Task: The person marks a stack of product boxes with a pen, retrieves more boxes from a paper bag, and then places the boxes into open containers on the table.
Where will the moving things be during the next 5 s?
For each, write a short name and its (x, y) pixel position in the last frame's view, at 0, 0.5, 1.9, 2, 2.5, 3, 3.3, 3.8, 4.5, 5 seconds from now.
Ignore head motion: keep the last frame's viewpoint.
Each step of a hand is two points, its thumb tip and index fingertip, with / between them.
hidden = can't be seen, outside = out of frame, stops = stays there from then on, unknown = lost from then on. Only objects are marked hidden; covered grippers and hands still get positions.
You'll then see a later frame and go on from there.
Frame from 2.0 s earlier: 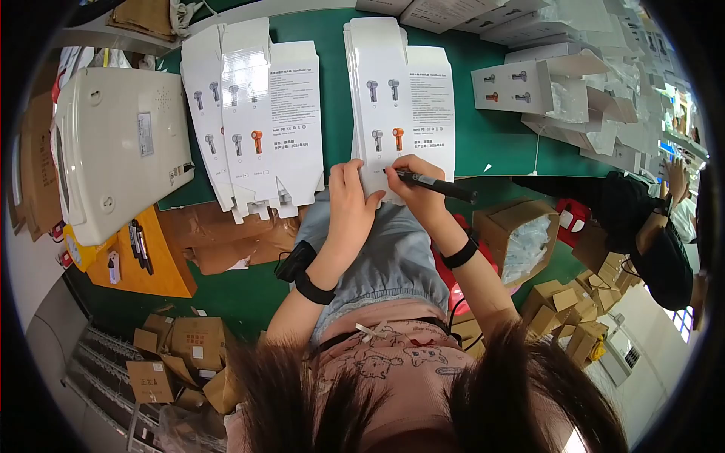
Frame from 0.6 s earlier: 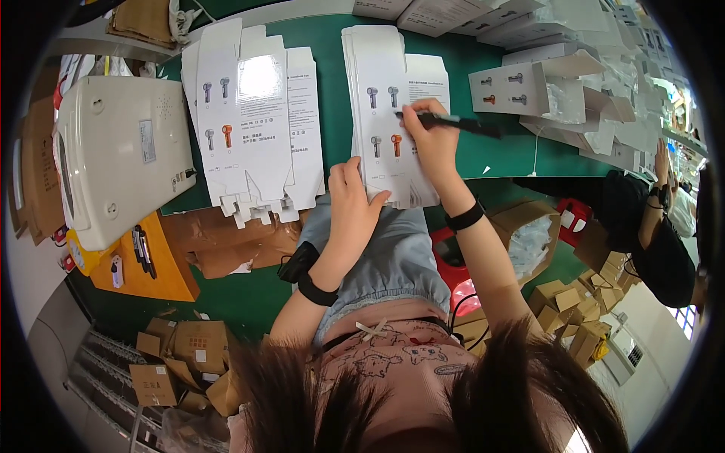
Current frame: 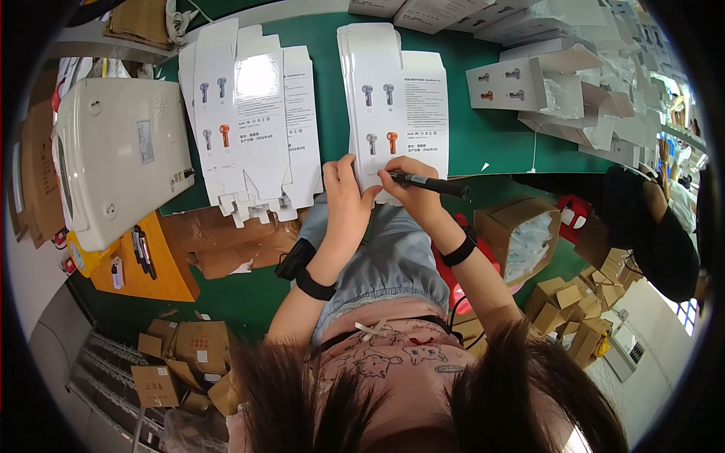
black marker pen: (425, 182) (488, 152) (448, 132) (442, 163) (434, 174) (460, 125) (434, 116) (430, 177) (500, 146) (435, 115)
flat white product box: hidden hidden (390, 113) (392, 115) (393, 116) (257, 125) (257, 125) (257, 125) (257, 125) hidden
flat white product box: hidden hidden hidden hidden hidden (391, 119) (391, 119) (391, 119) (321, 133) (232, 127)
left hand: (373, 190)/(354, 159) (365, 184)/(350, 167) (357, 188)/(342, 161) (365, 191)/(352, 165) (368, 189)/(357, 165) (279, 203)/(247, 179) (370, 197)/(351, 170) (367, 190)/(353, 168) (279, 217)/(265, 198) (369, 194)/(352, 172)
right hand: (384, 172)/(390, 171) (462, 136)/(456, 142) (397, 120)/(400, 121) (394, 151)/(397, 151) (389, 168)/(392, 167) (416, 111)/(418, 113) (390, 111)/(396, 111) (384, 173)/(389, 171) (463, 125)/(460, 128) (388, 109)/(394, 109)

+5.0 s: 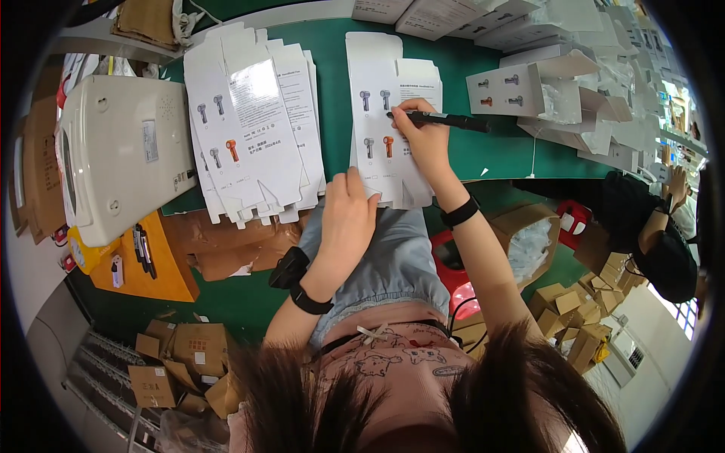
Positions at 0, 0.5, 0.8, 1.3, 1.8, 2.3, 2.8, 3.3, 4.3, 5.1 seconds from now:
black marker pen: (438, 119) (447, 167) (422, 187) (498, 161) (440, 128) (455, 162) (426, 191) (500, 156) (458, 143) (438, 136)
flat white product box: (394, 121) (394, 121) (394, 121) (324, 127) (243, 123) (243, 123) (243, 123) (243, 123) hidden hidden
flat white product box: hidden hidden hidden (398, 123) (398, 123) (398, 123) (398, 123) (356, 126) (231, 121) (231, 121)
left hand: (373, 195)/(357, 173) (372, 190)/(356, 171) (373, 190)/(358, 171) (296, 206)/(280, 192) (371, 193)/(351, 169) (375, 192)/(357, 177) (375, 190)/(360, 176) (320, 200)/(307, 179) (379, 192)/(364, 171) (373, 193)/(360, 173)
right hand: (393, 112)/(399, 112) (402, 155)/(404, 156) (382, 177)/(387, 176) (466, 131)/(466, 127) (400, 113)/(403, 116) (419, 140)/(416, 143) (391, 176)/(392, 175) (483, 128)/(470, 135) (422, 121)/(418, 124) (403, 117)/(404, 117)

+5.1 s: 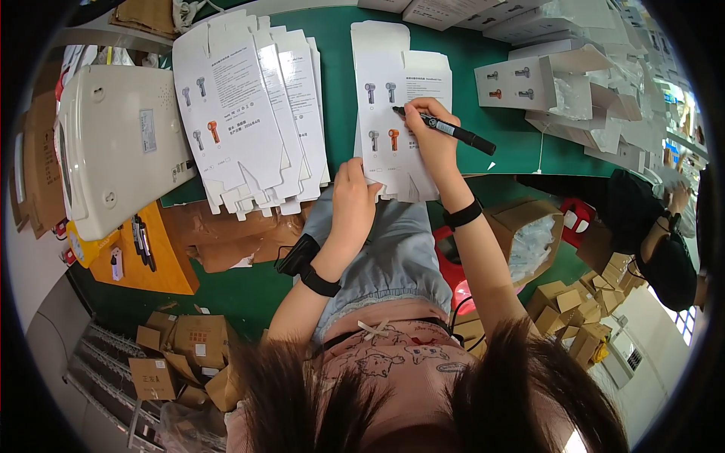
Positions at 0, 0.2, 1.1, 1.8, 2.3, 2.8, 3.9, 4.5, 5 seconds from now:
black marker pen: (444, 128) (442, 126) (447, 173) (460, 175) (470, 127) (445, 119) (456, 171) (481, 128) (455, 126)
flat white product box: (400, 113) (400, 113) (400, 113) (402, 112) (235, 105) (235, 105) (235, 105) (235, 105) hidden
flat white product box: hidden hidden hidden hidden (405, 114) (405, 114) (406, 112) (273, 135) (242, 105)
left hand: (376, 186)/(363, 166) (377, 186)/(363, 166) (378, 190)/(364, 170) (375, 184)/(364, 168) (242, 192)/(216, 173) (384, 189)/(368, 164) (377, 182)/(364, 164) (203, 210)/(185, 202) (222, 178)/(210, 167)
right hand: (408, 108)/(409, 108) (406, 108)/(407, 107) (413, 155)/(412, 155) (427, 156)/(421, 160) (440, 104)/(435, 105) (412, 102)/(411, 104) (432, 154)/(424, 160) (458, 107)/(448, 111) (421, 109)/(418, 111)

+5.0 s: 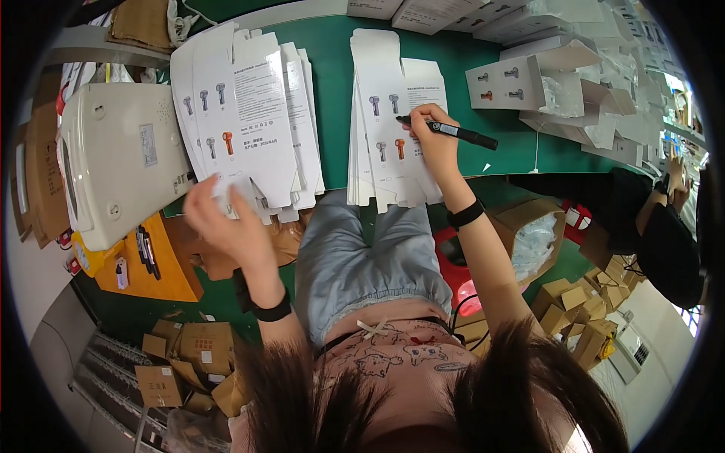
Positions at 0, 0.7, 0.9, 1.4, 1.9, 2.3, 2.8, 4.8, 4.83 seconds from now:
black marker pen: (447, 129) (439, 190) (435, 193) (480, 186) (446, 118) (438, 117) (425, 183) (446, 111) (444, 111)
flat white product box: (403, 122) (403, 122) (403, 122) (382, 128) (221, 126) (221, 126) (221, 126) hidden hidden
left hand: (224, 187)/(213, 176) (381, 198)/(375, 175) (384, 198)/(378, 175) (366, 193)/(359, 172) (299, 195)/(272, 165) (375, 195)/(358, 162) (373, 189)/(358, 160) (382, 200)/(372, 174) (381, 199)/(371, 173)
right hand: (414, 114)/(411, 117) (407, 176)/(407, 179) (404, 176)/(405, 176) (460, 168)/(447, 175) (411, 104)/(408, 107) (406, 106)/(403, 109) (390, 169)/(392, 168) (407, 100)/(411, 101) (406, 100)/(411, 101)

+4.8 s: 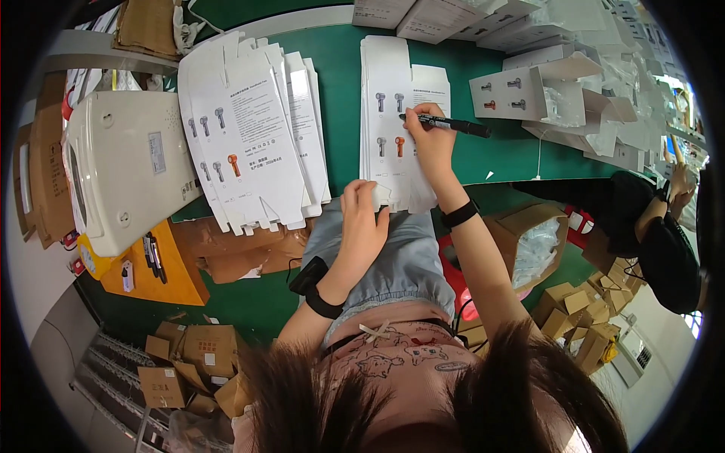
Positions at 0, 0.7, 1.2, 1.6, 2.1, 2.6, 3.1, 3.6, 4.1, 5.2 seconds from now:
black marker pen: (445, 123) (435, 183) (461, 176) (524, 177) (516, 178) (482, 164) (435, 132) (443, 160) (430, 193) (434, 190)
flat white product box: (407, 123) (407, 123) (412, 126) (347, 132) (396, 121) (225, 131) (237, 123) stops
left hand: (385, 209)/(375, 184) (386, 204)/(377, 183) (388, 199)/(378, 182) (328, 214)/(326, 198) (367, 198)/(361, 192) (222, 221)/(203, 206) (367, 200)/(355, 175) (373, 201)/(363, 177) (388, 198)/(375, 175) (386, 182)/(383, 175)
right hand: (408, 112)/(412, 114) (398, 175)/(401, 175) (437, 164)/(431, 170) (522, 163)/(502, 163) (511, 159)/(491, 159) (457, 140)/(452, 136) (401, 117)/(404, 118) (408, 140)/(410, 140) (399, 177)/(402, 176) (398, 178)/(404, 171)

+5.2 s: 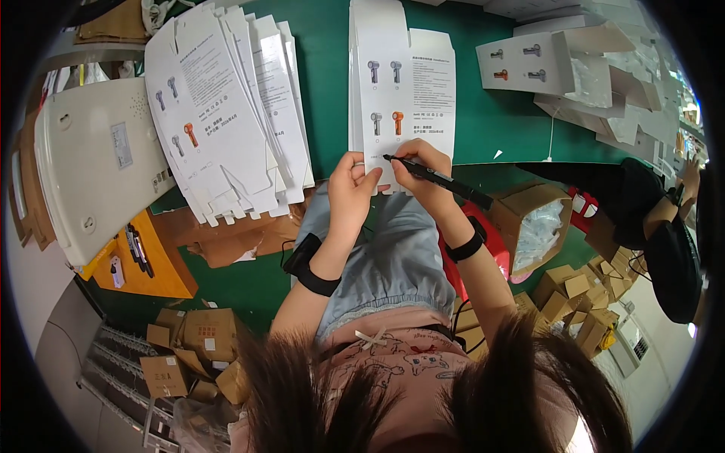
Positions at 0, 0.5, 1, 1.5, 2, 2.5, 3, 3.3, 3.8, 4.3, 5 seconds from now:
black marker pen: (437, 179) (433, 180) (457, 117) (446, 108) (544, 157) (465, 121) (443, 111) (446, 113) (422, 173) (464, 164) (524, 151)
flat white product box: (406, 96) (405, 96) (405, 96) (402, 95) (383, 115) (194, 114) (194, 114) (194, 114) (194, 114) (194, 114) hidden
flat white product box: hidden hidden hidden hidden hidden (398, 97) (398, 97) (398, 97) (398, 97) (398, 97) (181, 134)
left hand: (378, 168)/(375, 160) (378, 168)/(373, 160) (378, 168)/(374, 160) (377, 165)/(372, 159) (341, 218)/(336, 198) (349, 209)/(328, 178) (374, 184)/(356, 150) unknown
right hand: (393, 164)/(401, 156) (391, 164)/(397, 155) (411, 97)/(415, 95) (401, 89)/(406, 86) (526, 116)/(520, 115) (420, 99)/(426, 96) (400, 93)/(405, 90) (404, 94)/(409, 93) (379, 159)/(386, 155) (432, 140)/(430, 138) (505, 114)/(498, 108)

